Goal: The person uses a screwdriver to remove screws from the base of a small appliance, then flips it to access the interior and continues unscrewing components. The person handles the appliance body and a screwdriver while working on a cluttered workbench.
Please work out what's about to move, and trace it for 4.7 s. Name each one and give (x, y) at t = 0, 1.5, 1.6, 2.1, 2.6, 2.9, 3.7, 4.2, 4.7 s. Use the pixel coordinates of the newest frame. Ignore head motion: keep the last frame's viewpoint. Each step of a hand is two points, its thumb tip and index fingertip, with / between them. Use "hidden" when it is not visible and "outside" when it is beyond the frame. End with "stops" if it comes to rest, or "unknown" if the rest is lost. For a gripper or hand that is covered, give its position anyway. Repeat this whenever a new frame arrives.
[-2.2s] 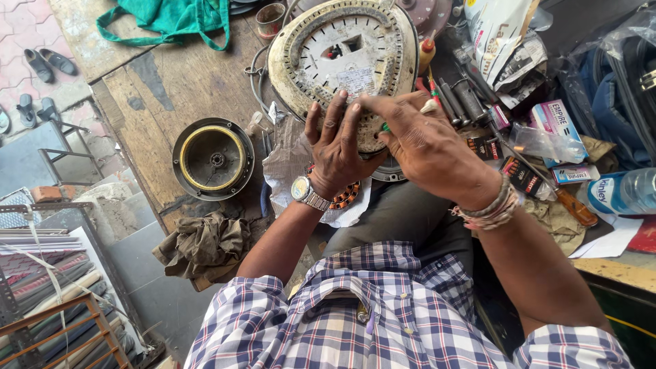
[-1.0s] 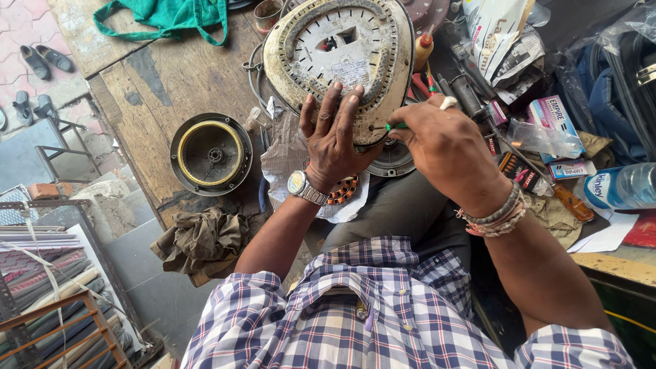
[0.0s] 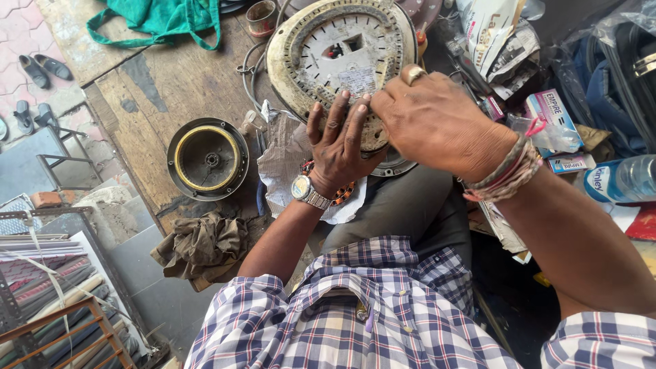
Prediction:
black mixer grinder body with cream base: (341, 68) (338, 64) (337, 63) (329, 60) (331, 62) (330, 61) (309, 41) (308, 35) (303, 22)
short green-handled screwdriver: hidden hidden hidden (391, 115) (405, 135) (390, 139) (410, 107) (402, 102) (367, 50)
left hand: (386, 139)/(362, 105) (383, 135)/(355, 99) (382, 136)/(356, 101) (379, 135)/(344, 96) (381, 138)/(346, 97) (381, 136)/(343, 97) (365, 115)/(343, 63) (362, 110)/(341, 59) (341, 51)/outside
right hand: (373, 120)/(388, 104) (369, 120)/(385, 98) (372, 119)/(376, 101) (391, 122)/(396, 109) (397, 142)/(402, 126) (397, 145)/(392, 132) (410, 116)/(405, 98) (398, 113)/(393, 93) (373, 53)/(359, 43)

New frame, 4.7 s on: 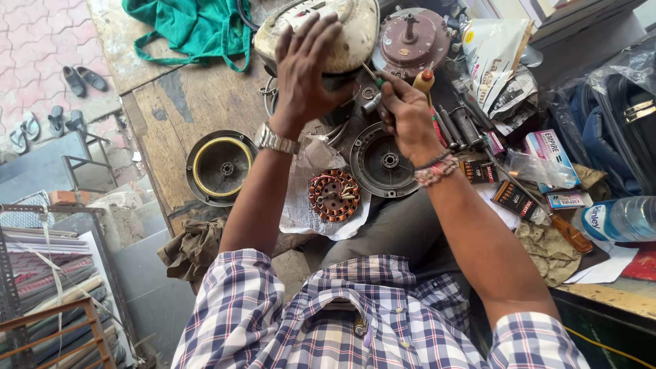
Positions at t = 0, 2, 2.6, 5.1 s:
black mixer grinder body with cream base: (324, 53) (322, 65) (320, 68) (322, 61)
short green-handled screwdriver: (379, 82) (359, 18) (357, 19) (356, 3)
left hand: (355, 81)/(336, 22) (340, 40)/(318, 5) (337, 42)/(309, 3) (334, 29)/outside
right hand: (384, 85)/(373, 76) (365, 17)/(359, 24) (355, 25)/(353, 14) (344, 7)/outside

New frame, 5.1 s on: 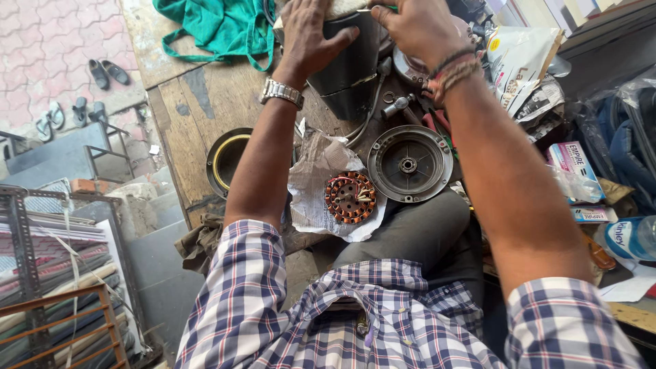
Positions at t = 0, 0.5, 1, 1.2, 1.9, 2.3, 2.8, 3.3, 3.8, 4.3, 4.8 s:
black mixer grinder body with cream base: (343, 64) (345, 62) (346, 61) (348, 54) (350, 61) (346, 60) (345, 49) (333, 57) (324, 51) (330, 56) (336, 57)
short green-handled screwdriver: (381, 7) (370, 13) (367, 12) (369, 12) (379, 11) (372, 12) (372, 11) (366, 18) (361, 24) (376, 23) (378, 13)
long red-handled screwdriver: hidden hidden hidden hidden hidden hidden hidden (455, 124) (455, 124) (426, 124) (395, 125)
right hand: (370, 11)/(373, 1) (372, 9)/(375, 12) (368, 7)/(370, 9) (368, 9)/(371, 6) (380, 14)/(377, 7) (370, 15)/(366, 5) (369, 13)/(366, 2) (370, 12)/(369, 20) (349, 13)/(352, 9) (364, 13)/(365, 16) (377, 17)/(378, 6)

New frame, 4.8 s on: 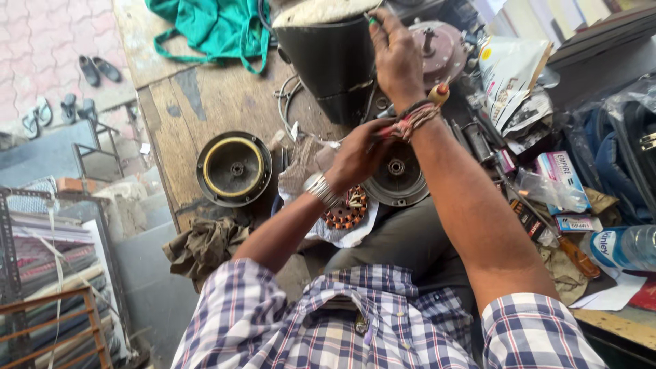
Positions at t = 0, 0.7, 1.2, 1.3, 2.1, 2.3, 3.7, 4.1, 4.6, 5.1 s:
long red-handled screwdriver: (387, 131) (268, 91) (298, 82) (303, 80) (304, 78) (304, 75) (297, 77) (299, 77) (296, 71) (245, 83)
left hand: (391, 140)/(389, 121) (258, 120)/(234, 115) (296, 113)/(274, 102) (301, 111)/(282, 98) (305, 106)/(286, 95) (310, 99)/(292, 86) (297, 102)/(278, 91) (302, 102)/(283, 90) (300, 92)/(277, 80) (250, 115)/(213, 109)

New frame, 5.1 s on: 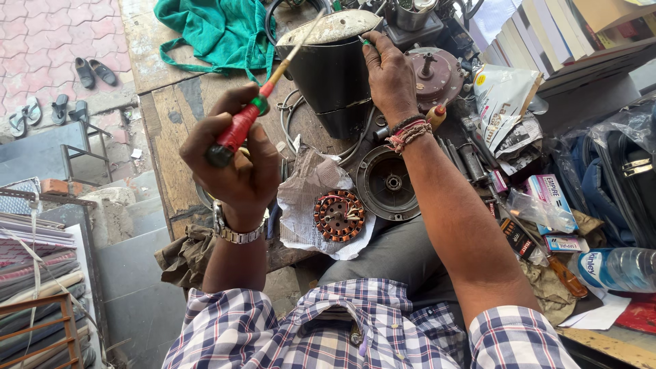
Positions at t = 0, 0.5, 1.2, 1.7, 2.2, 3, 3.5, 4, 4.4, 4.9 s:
black mixer grinder body with cream base: (331, 74) (332, 73) (333, 74) (333, 73) (331, 72) (337, 75) (339, 70) (351, 103) (359, 107) (361, 109)
short green-handled screwdriver: (365, 42) (365, 42) (365, 42) (366, 41) (366, 42) (415, 70) (455, 94) (457, 168) (455, 167) (428, 161)
long red-handled screwdriver: (264, 94) (300, 94) (313, 90) (304, 72) (259, 104) (271, 73) (345, 88) (302, 167) (311, 173) (313, 174)
left hand: (259, 125)/(224, 117) (292, 116)/(271, 105) (315, 113)/(298, 100) (299, 85)/(277, 73) (272, 100)/(260, 94) (356, 63)/outside (366, 108)/(354, 56) (371, 174)/(381, 131) (373, 176)/(391, 144) (373, 181)/(395, 146)
right hand: (365, 43)/(365, 37) (365, 42)/(365, 35) (364, 43)/(364, 37) (365, 43)/(365, 38) (364, 41)/(366, 34) (367, 38)/(370, 33) (438, 88)/(443, 78) (448, 168)/(457, 160) (449, 165)/(467, 145) (421, 160)/(432, 136)

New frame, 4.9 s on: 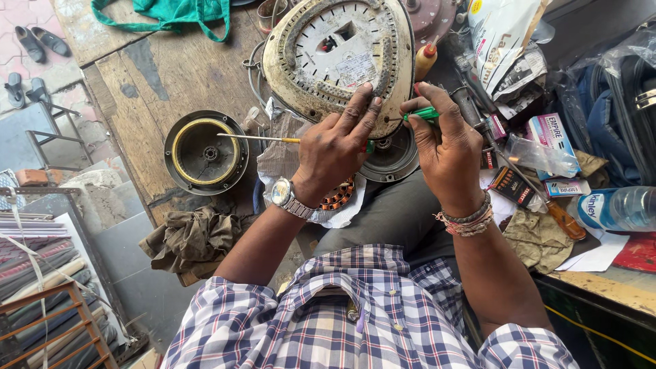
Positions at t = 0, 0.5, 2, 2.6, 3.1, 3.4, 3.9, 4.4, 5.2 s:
short green-handled screwdriver: (418, 115) (398, 109) (398, 102) hidden hidden hidden hidden hidden hidden
long red-handled screwdriver: (293, 140) (295, 140) (288, 136) (291, 135) (296, 135) (292, 134) (288, 135) (281, 131) (283, 132)
left hand: (360, 141)/(380, 99) (363, 136)/(383, 102) (357, 137)/(374, 98) (360, 135)/(375, 102) (363, 138)/(379, 107) (358, 134)/(375, 102) (363, 137)/(372, 99) (358, 137)/(362, 100) (361, 139)/(365, 105)
right hand: (410, 115)/(421, 85) (389, 114)/(394, 78) (384, 109)/(385, 71) (393, 99)/(402, 95) (387, 107)/(393, 95) (389, 108)/(406, 104) (388, 101)/(392, 87) (375, 100)/(379, 91) (381, 98)/(386, 93)

